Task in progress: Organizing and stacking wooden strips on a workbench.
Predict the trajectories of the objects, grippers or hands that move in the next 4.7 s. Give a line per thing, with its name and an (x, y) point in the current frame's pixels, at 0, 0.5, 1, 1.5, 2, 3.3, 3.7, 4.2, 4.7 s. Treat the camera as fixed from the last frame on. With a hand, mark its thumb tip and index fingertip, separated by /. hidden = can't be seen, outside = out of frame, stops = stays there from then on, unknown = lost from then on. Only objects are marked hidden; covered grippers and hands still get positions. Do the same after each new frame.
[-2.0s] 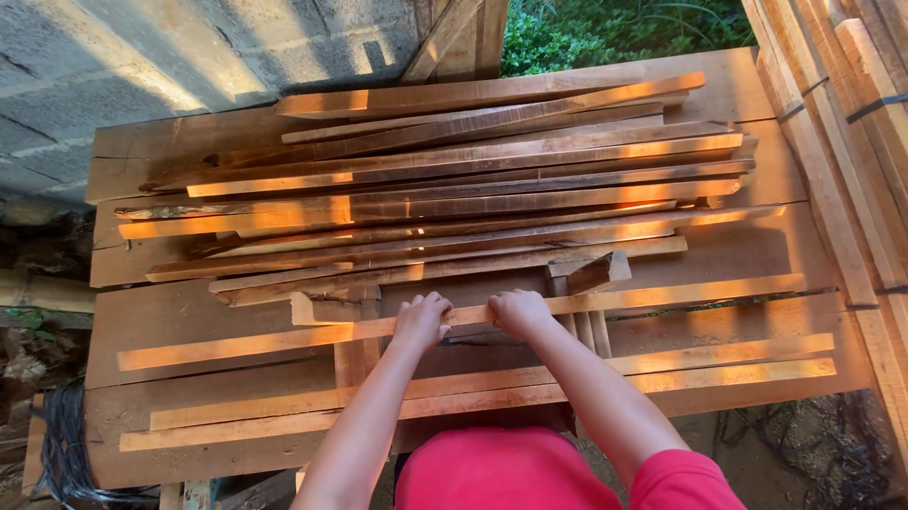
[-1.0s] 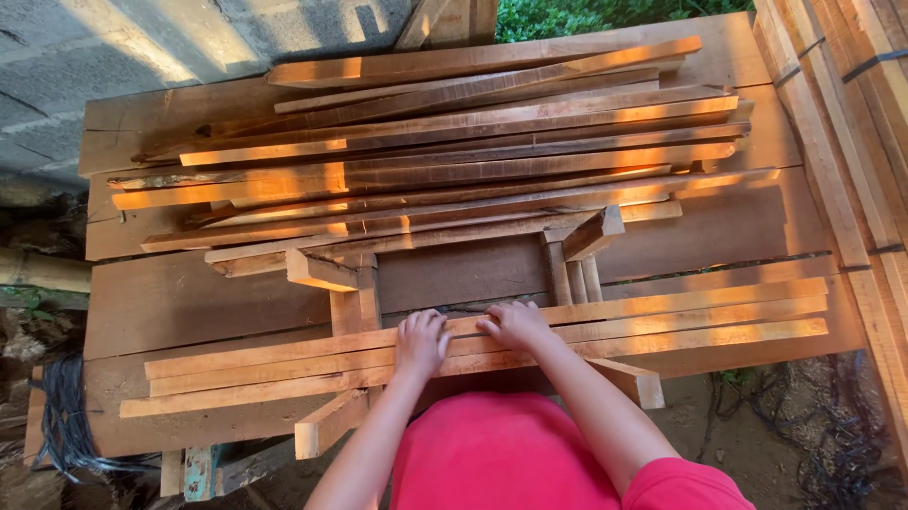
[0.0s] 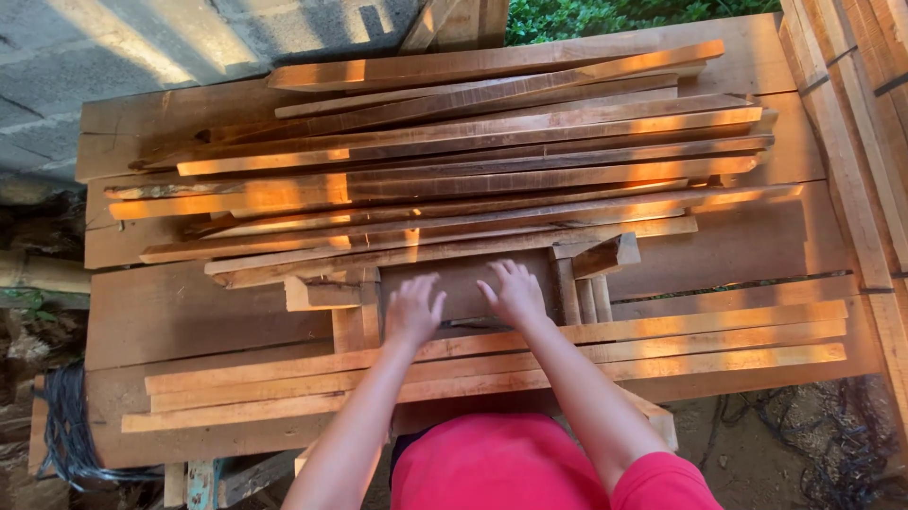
dark tapered wooden strip: (468, 224) (468, 224) (452, 222) (457, 237) (464, 319) (466, 313) (480, 324) (479, 339) (486, 314)
left hand: (443, 295)/(438, 278) (414, 269)/(401, 239) (402, 240)/(401, 215) (399, 257)/(394, 226) (414, 343)/(410, 310) (477, 372)/(468, 351) (476, 417)/(464, 371) (466, 415)/(466, 369) (470, 412)/(469, 369)
right hand: (481, 286)/(488, 266) (487, 256)/(503, 221) (508, 236)/(513, 209) (506, 253)/(508, 219) (518, 335)/(517, 304) (471, 318)/(476, 302) (478, 331)/(485, 313) (480, 342)/(486, 331) (472, 318)/(488, 309)

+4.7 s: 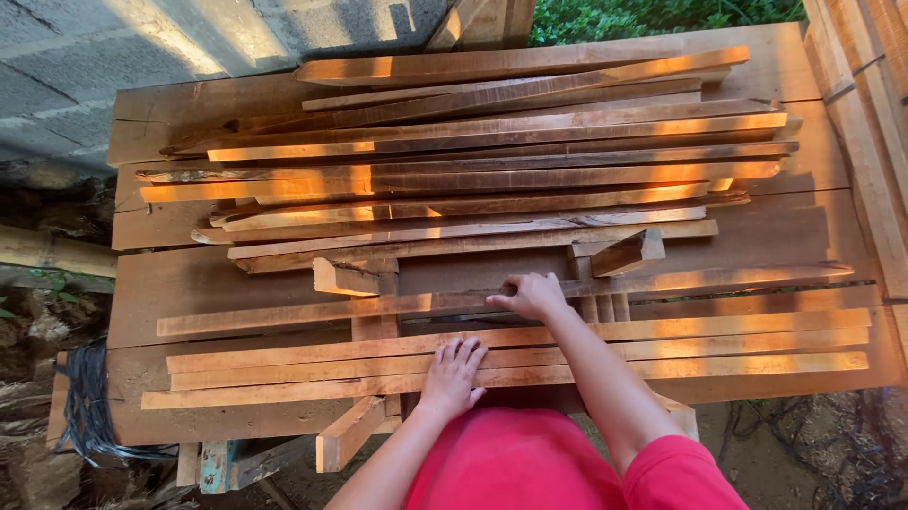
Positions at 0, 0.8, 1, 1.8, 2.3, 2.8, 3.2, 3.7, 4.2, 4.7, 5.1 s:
reddish wooden strip: (514, 337) (503, 337) (504, 338) (504, 334) (499, 317) stops
plain light wooden strip: (516, 357) (516, 357) (516, 357) (516, 357) (516, 357) (497, 355) (493, 364) (505, 365) (499, 370) (499, 377) (503, 386)
speckled light wooden strip: (505, 377) (505, 377) (505, 377) (505, 377) (505, 377) (505, 377) (487, 373) (493, 348) (488, 344) (488, 344) (497, 348)
left hand: (480, 392)/(483, 349) (466, 347)/(453, 327) (463, 348)/(454, 327) (462, 345)/(456, 326) (461, 330)/(456, 309) (461, 361)/(447, 349) (443, 391)/(443, 361) (443, 373)/(447, 348) (442, 383)/(443, 361) (441, 393)/(439, 369) (456, 368)/(446, 344)
right hand: (489, 300)/(504, 293) (510, 333)/(529, 331) (509, 333)/(530, 332) (506, 342)/(514, 324) (507, 332)/(516, 313) (514, 371)/(529, 345) (524, 386)/(527, 352) (525, 379)/(526, 352) (519, 382)/(518, 361) (519, 391)/(516, 366) (529, 363)/(533, 346)

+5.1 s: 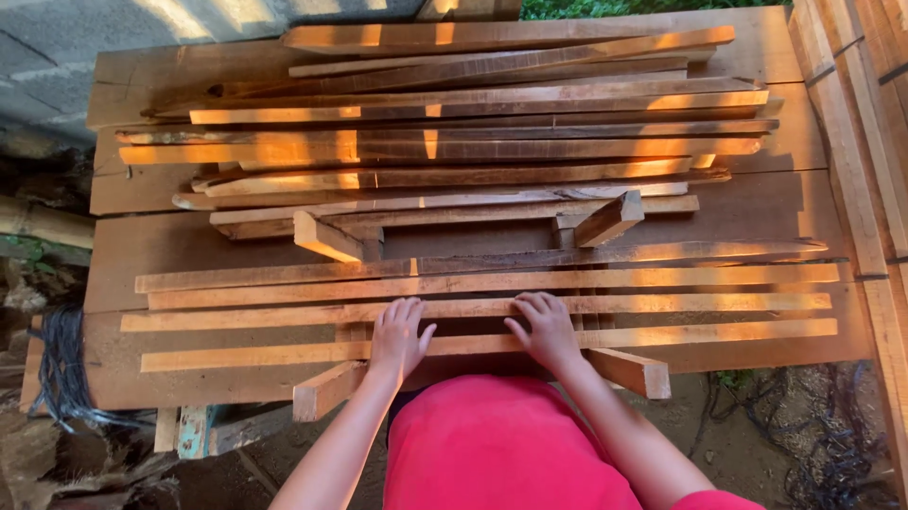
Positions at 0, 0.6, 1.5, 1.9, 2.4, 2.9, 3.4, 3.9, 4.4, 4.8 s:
reddish wooden strip: (488, 282) (488, 282) (488, 282) (488, 282) (482, 294) (480, 301) stops
speckled light wooden strip: (474, 307) (471, 322) stops
left hand: (434, 328)/(424, 305) (435, 344)/(418, 316) (438, 343)/(425, 312) (442, 349)/(424, 315) (439, 315)/(416, 284) (438, 328)/(420, 294) (436, 325)/(420, 293) (439, 336)/(423, 301) (437, 333)/(421, 298) (447, 284)/(425, 253)
right hand: (506, 321)/(510, 304) (502, 318)/(506, 301) (493, 323)/(502, 309) (491, 327)/(498, 312) (492, 304)/(507, 280) (489, 311)/(504, 291) (483, 312)/(494, 287) (473, 316)/(500, 310) (477, 305)/(492, 294) (485, 276)/(504, 248)

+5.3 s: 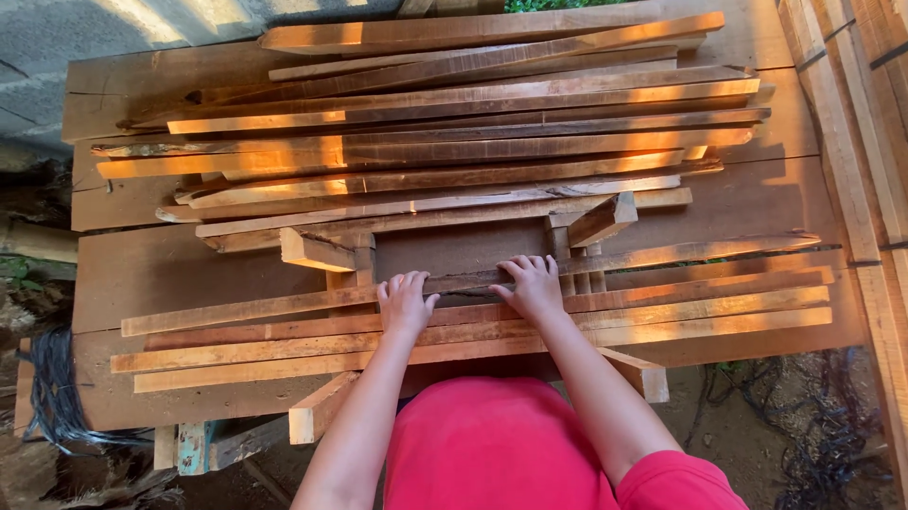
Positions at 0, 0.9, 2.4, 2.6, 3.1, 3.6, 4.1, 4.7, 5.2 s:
yellowish wooden strip: (426, 153) (426, 153) (441, 171) (450, 187) (489, 250) (481, 268) (476, 273) (479, 325) (488, 355)
left hand: (435, 298)/(427, 276) (424, 190)/(407, 161) (414, 194)/(411, 165) (419, 211)/(416, 180) (450, 271)/(449, 245) (454, 284)/(454, 261) (449, 290)/(447, 268) (450, 342)/(448, 321) (449, 375)/(448, 347)
right hand: (495, 288)/(499, 266) (481, 191)/(496, 152) (486, 182)/(494, 156) (495, 203)/(505, 171) (521, 263)/(525, 231) (515, 278)/(514, 254) (502, 284)/(500, 257) (503, 334)/(503, 312) (512, 369)/(507, 342)

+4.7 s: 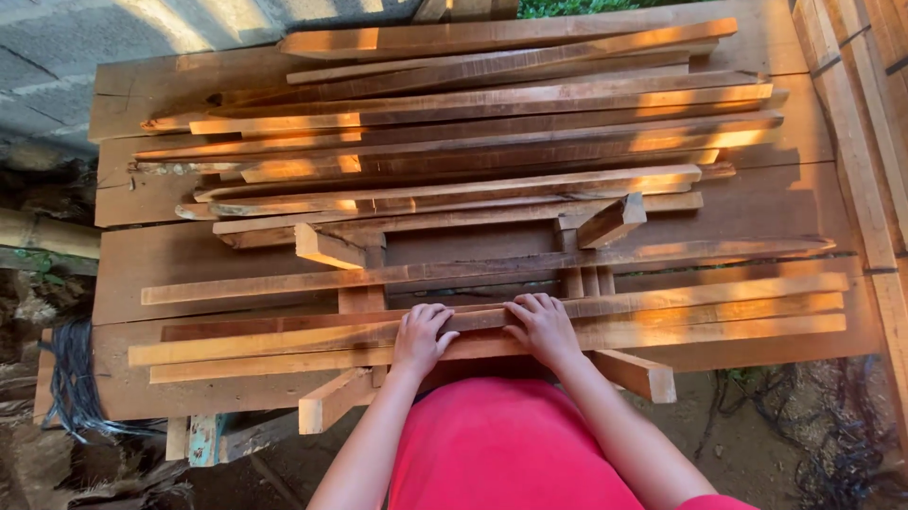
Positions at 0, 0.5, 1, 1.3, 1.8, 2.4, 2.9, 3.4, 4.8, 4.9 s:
yellowish wooden strip: (482, 319) (491, 349) (493, 348) (489, 349) (488, 347) (490, 355) (492, 357) (492, 352) (476, 341) (476, 341)
left hand: (454, 336)/(452, 315) (452, 369)/(452, 341) (455, 363)/(455, 340) (454, 349)/(452, 332) (448, 363)/(448, 340) (453, 369)/(449, 346) (458, 372)/(460, 348) (458, 370)/(461, 341) (429, 237)/(412, 215) (423, 230)/(408, 205)
right hand: (507, 329)/(507, 306) (515, 363)/(510, 336) (517, 359)/(517, 340) (517, 344)/(517, 330) (520, 358)/(517, 334) (520, 367)/(528, 340) (515, 370)/(516, 345) (485, 319)/(493, 297) (493, 218)/(502, 199) (495, 211)/(507, 189)

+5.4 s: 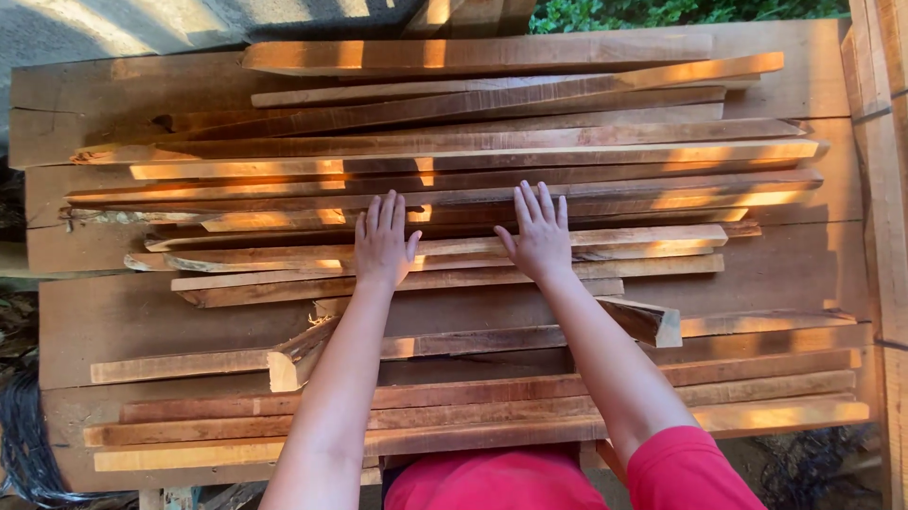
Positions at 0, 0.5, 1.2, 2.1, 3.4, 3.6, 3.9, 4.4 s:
pale angle-cut wooden strip: (474, 162) (474, 162) (474, 162) (474, 162) (492, 240) (506, 333) (487, 419) (463, 334)
brown pointed wooden strip: (445, 191) (445, 191) (443, 197) (443, 199) (445, 263) stops
left hand: (418, 234)/(400, 201) (423, 237)/(396, 200) (423, 229)/(395, 195) (427, 232)/(398, 192) (448, 253)/(423, 221) (452, 336)/(424, 300) (434, 414)/(416, 375) (426, 336)/(424, 315)
right hand: (497, 229)/(516, 191) (492, 217)/(519, 204) (491, 217)/(516, 185) (490, 223)/(509, 188) (531, 255)/(532, 214) (547, 332)/(545, 287) (521, 410)/(521, 362) (493, 340)/(492, 318)

